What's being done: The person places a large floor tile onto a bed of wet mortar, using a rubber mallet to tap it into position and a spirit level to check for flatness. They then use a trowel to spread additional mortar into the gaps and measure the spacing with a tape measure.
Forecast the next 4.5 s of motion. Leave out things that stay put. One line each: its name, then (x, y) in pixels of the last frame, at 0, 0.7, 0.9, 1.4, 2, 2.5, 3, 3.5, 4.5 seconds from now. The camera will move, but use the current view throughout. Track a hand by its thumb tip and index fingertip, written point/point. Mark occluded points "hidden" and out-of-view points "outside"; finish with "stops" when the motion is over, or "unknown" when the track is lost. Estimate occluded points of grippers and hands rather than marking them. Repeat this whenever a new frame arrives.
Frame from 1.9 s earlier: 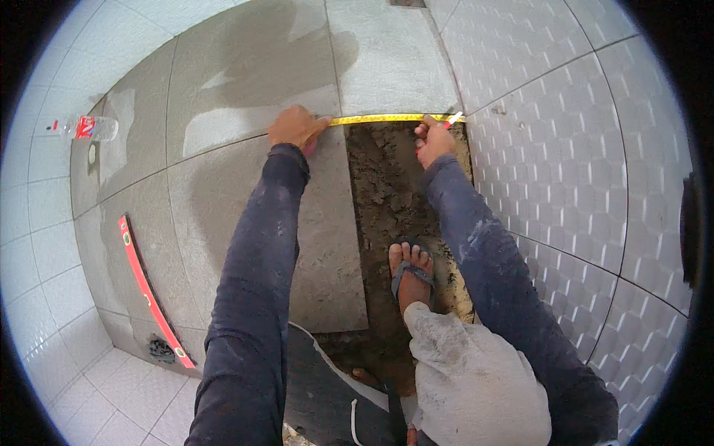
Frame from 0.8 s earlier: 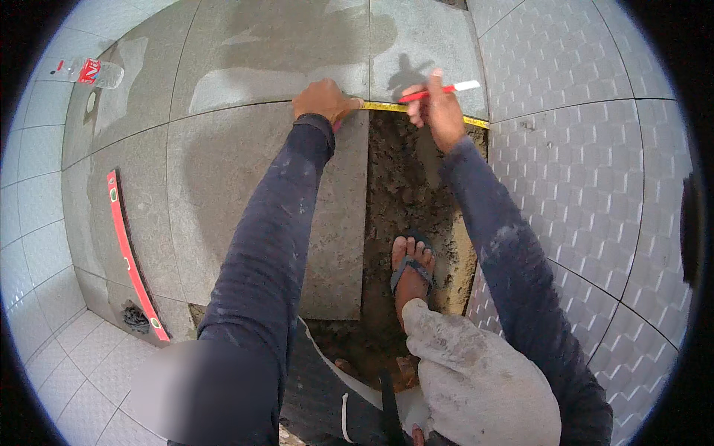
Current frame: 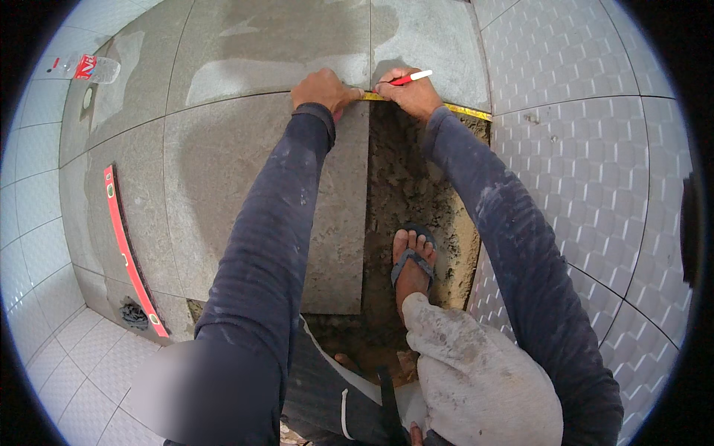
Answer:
pink tape measure with yellow blade: (376, 97) (379, 96) (389, 98) (404, 164) (386, 301) (391, 310) stops
red marker pen with white cap: (405, 79) (409, 80) (442, 92) (489, 183) (446, 304) (452, 316) (455, 315) stops
left hand: (365, 93)/(333, 100) (362, 92)/(334, 104) (363, 92)/(333, 103) (348, 160)/(314, 169) (336, 298)/(314, 312) (352, 313)/(331, 317) (354, 311)/(336, 314) (354, 309)/(337, 312) (354, 310)/(336, 319)
right hand: (379, 88)/(382, 90) (384, 82)/(385, 86) (421, 80)/(413, 93) (471, 169)/(465, 170) (431, 295)/(428, 299) (439, 307)/(437, 311) (442, 305)/(441, 309) (444, 303)/(442, 304) (442, 303)/(440, 302)

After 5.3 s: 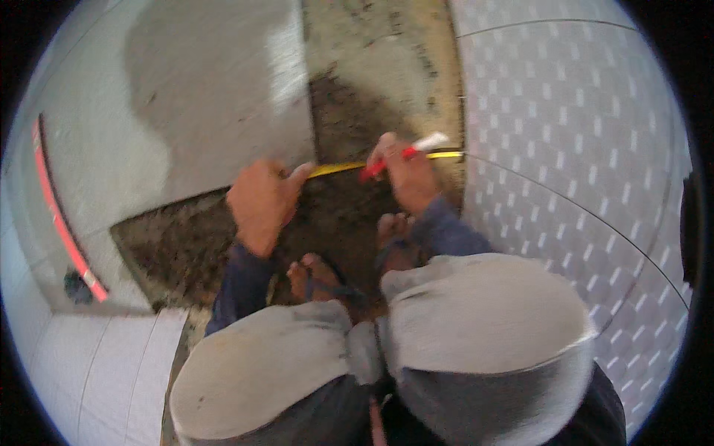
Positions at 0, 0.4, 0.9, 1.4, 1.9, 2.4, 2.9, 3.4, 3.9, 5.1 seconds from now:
pink tape measure with yellow blade: (348, 166) (360, 162) (359, 163) (359, 169) (364, 163) (363, 162) (355, 163) (327, 167) (324, 169) (342, 159)
red marker pen with white cap: (404, 155) (444, 177) (442, 187) (445, 190) (447, 182) (449, 185) (423, 195) (373, 172) (367, 174) (460, 125)
right hand: (391, 137)/(377, 161) (442, 159)/(428, 163) (441, 159)/(433, 164) (438, 162)/(441, 171) (440, 157)/(444, 163) (443, 157)/(447, 164) (408, 167)/(392, 203) (344, 174)/(347, 165) (339, 175)/(343, 166) (456, 103)/(436, 118)

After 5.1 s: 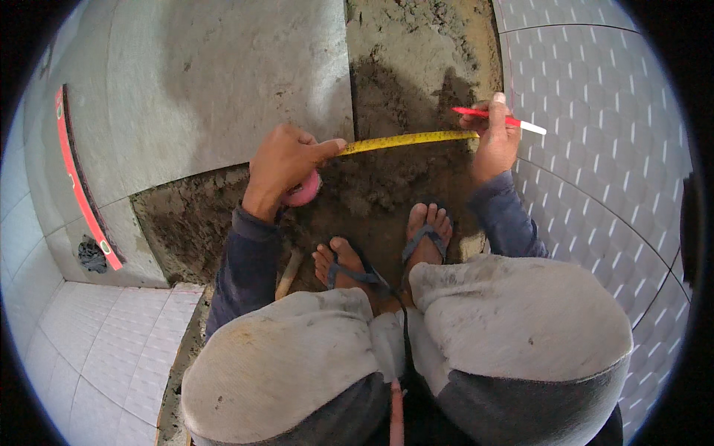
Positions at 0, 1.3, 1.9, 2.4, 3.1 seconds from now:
pink tape measure with yellow blade: (382, 142) (384, 87) outside outside outside
red marker pen with white cap: (501, 119) (467, 114) (444, 57) (443, 61) (443, 64)
left hand: (339, 146)/(310, 169) (315, 98)/(289, 126) outside outside outside
right hand: (498, 97)/(477, 110) (450, 106)/(439, 119) (425, 52)/(427, 71) (425, 56)/(426, 76) (425, 55)/(429, 79)

